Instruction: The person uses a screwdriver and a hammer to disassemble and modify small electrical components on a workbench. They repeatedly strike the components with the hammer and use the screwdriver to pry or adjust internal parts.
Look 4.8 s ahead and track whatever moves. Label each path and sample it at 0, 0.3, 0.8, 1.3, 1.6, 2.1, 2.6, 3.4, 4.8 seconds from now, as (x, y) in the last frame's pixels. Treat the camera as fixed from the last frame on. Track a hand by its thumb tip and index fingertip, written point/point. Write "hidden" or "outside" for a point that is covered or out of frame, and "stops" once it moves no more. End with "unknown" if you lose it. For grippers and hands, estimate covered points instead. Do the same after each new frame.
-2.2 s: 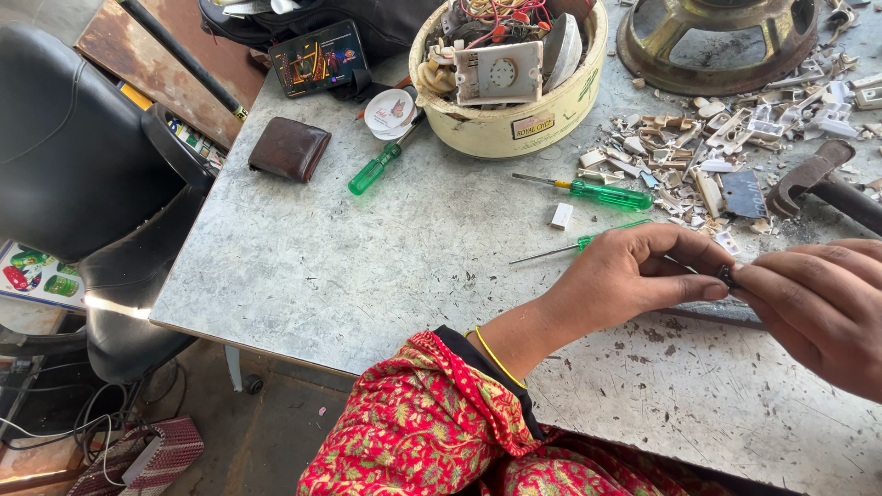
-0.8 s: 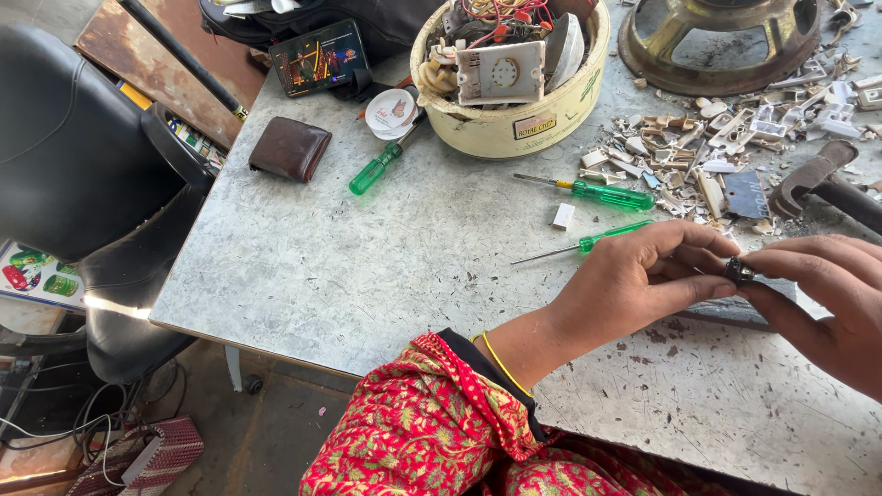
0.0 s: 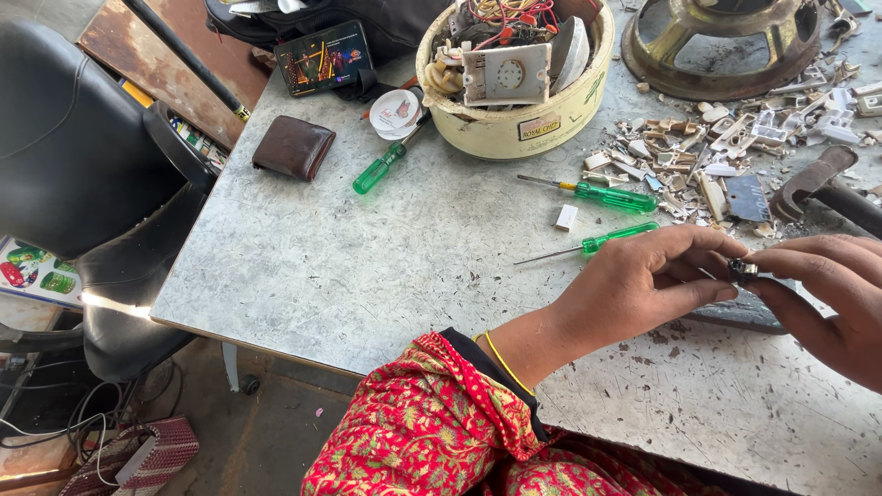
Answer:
small black electrical component: (741, 270) (742, 268) (735, 272) (741, 271) (741, 271) (734, 281) (736, 276) (708, 285) (709, 288)
left hand: (722, 296)/(731, 259) (728, 299)/(728, 260) (725, 301)/(723, 261) (725, 289)/(726, 264) (722, 293)/(722, 271) (714, 298)/(715, 277) (711, 285)/(714, 270) (690, 283)/(701, 271) (702, 298)/(708, 276)
right hand: (754, 290)/(752, 259) (755, 289)/(758, 265) (751, 293)/(754, 272) (751, 294)/(752, 275) (744, 299)/(760, 245) (735, 316)/(740, 254) (743, 307)/(751, 249) (734, 307)/(724, 281) (735, 307)/(725, 282)

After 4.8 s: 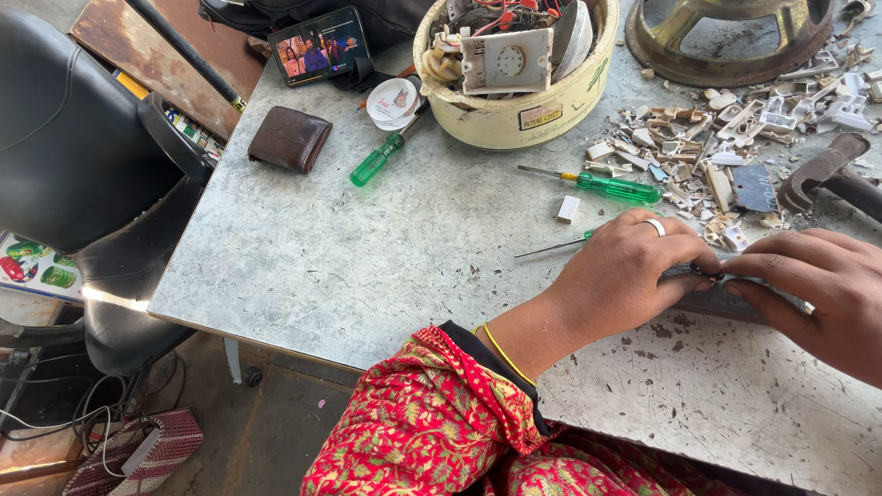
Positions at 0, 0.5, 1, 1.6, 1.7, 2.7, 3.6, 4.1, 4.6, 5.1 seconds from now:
small black electrical component: (711, 277) (707, 278) (710, 278) (709, 277) (709, 278) (728, 269) hidden hidden hidden (876, 243)
green screwdriver with yellow collar: (602, 185) (602, 185) (624, 193) (624, 184) (626, 171) (799, 146) hidden hidden (693, 222) outside
thin green screwdriver: (584, 238) (584, 238) (584, 238) (584, 238) (584, 238) (584, 238) (584, 238) (584, 238) (584, 238) (633, 238)
left hand: (705, 287)/(710, 265) (678, 227)/(688, 211) (600, 191)/(623, 166) (610, 180)/(622, 163) (609, 167)/(622, 142) (680, 211)/(667, 172) unknown
right hand: (737, 296)/(727, 271) (735, 293)/(727, 269) (736, 292)/(728, 267) (736, 289)/(723, 261) (737, 289)/(725, 261) (738, 291)/(715, 255) (728, 297)/(734, 272) (727, 282)/(720, 259) (732, 292)/(743, 261) outside

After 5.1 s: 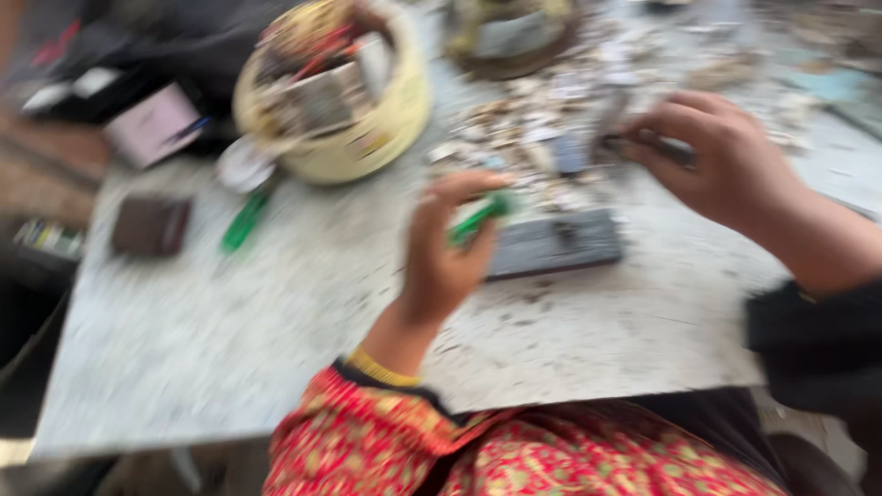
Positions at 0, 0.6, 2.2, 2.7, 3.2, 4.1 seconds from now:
small black electrical component: (562, 229) (562, 229) (562, 229) (562, 229) (562, 229) (473, 218)
green screwdriver with yellow collar: (477, 220) (350, 192) hidden hidden (335, 147) (445, 209)
thin green screwdriver: (455, 259) (471, 255) outside hidden hidden hidden
left hand: (492, 216)/(490, 189) (390, 196)/(372, 183) unknown
right hand: (628, 152)/(631, 138) (516, 231)/(503, 228) outside unknown

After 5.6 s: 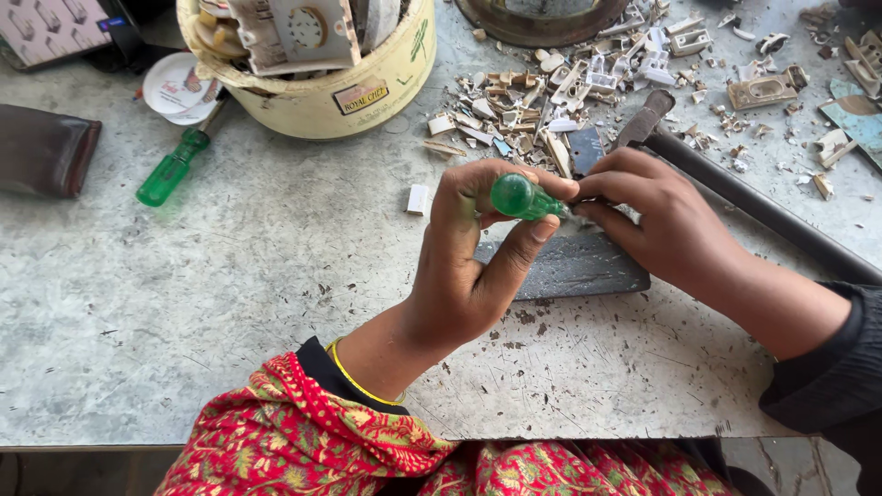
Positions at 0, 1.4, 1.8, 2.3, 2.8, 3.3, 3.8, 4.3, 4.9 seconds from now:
small black electrical component: (573, 204) hidden hidden (595, 233) (638, 218) (649, 234) (628, 231) (606, 233) (598, 233)
green screwdriver with yellow collar: (526, 200) (556, 219) (555, 217) (560, 222) (513, 192) (510, 191) (524, 214) (557, 234) (560, 233)
left hand: (547, 222)/(523, 193) (568, 248)/(544, 208) (569, 249)/(544, 206) (572, 250)/(544, 208) (536, 221)/(498, 184) (534, 218)/(497, 180) (553, 237)/(517, 194) (574, 256)/(547, 215) (577, 260)/(545, 215)
right hand: (586, 215)/(578, 193) (608, 258)/(590, 227) (613, 250)/(591, 229) (622, 249)/(606, 234) (661, 236)/(632, 213) (674, 242)/(633, 226) (625, 258)/(614, 222) (608, 252)/(594, 223) (601, 254)/(580, 225)

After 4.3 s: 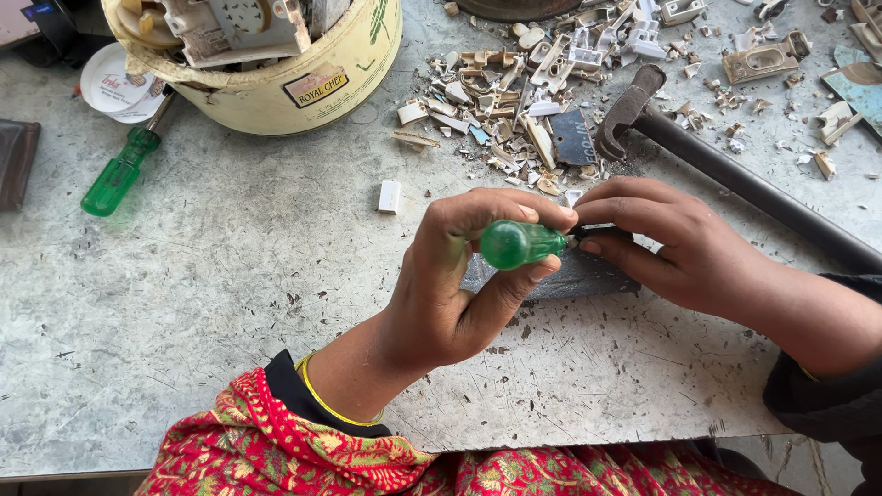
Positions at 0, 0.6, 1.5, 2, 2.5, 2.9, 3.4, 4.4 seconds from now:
small black electrical component: (582, 237) (574, 236) (563, 229) (565, 227) hidden hidden hidden hidden
green screwdriver with yellow collar: (525, 244) (530, 242) (534, 247) (547, 252) (630, 225) (606, 189) (585, 197) (627, 221)
left hand: (546, 267)/(513, 225) (550, 269)/(513, 223) (570, 269)/(535, 224) (586, 275)/(549, 223) (632, 260)/(639, 206) (618, 234)/(631, 197) (606, 239)/(609, 199) (628, 259)/(634, 214)
right hand: (589, 253)/(573, 223) (582, 254)/(559, 225) (577, 244)/(555, 219) (578, 244)/(559, 213) (582, 242)/(574, 210) (586, 236)/(573, 212) (588, 239)/(568, 215) (588, 247)/(579, 220)

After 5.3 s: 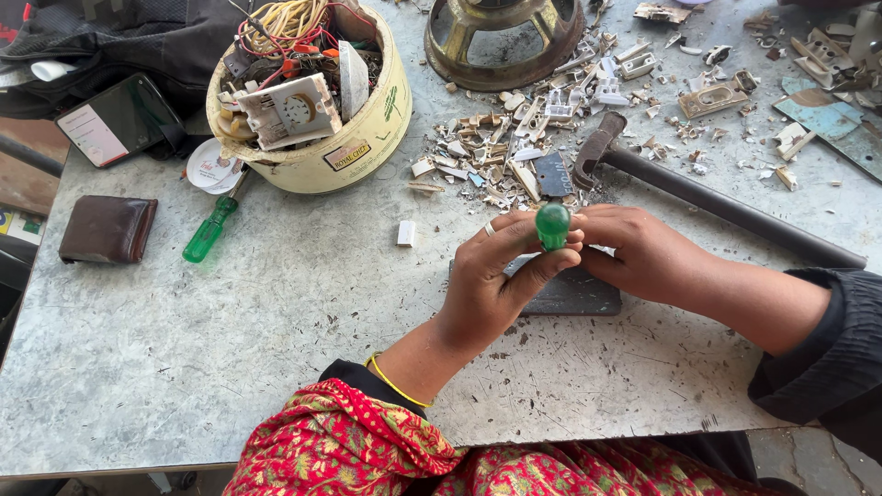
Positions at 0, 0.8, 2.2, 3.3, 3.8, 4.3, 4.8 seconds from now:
green screwdriver with yellow collar: (553, 229) (554, 233) (566, 234) (563, 237) (563, 261) (555, 225) (508, 215)
claw hammer with dark handle: (693, 193) (693, 193) (693, 193) (696, 125) (628, 252) (728, 139) (828, 26)
left hand: (571, 259)/(574, 229) (572, 264)/(576, 233) (577, 270)/(578, 234) (561, 278)/(559, 236) (559, 283)/(562, 250) (555, 267)/(554, 224) (520, 245)/(530, 219)
right hand: (575, 262)/(559, 240) (575, 265)/(561, 244) (581, 256)/(560, 226) (680, 151)/(691, 93) (655, 284)/(623, 209) (690, 215)/(674, 157) (693, 205)/(685, 150)

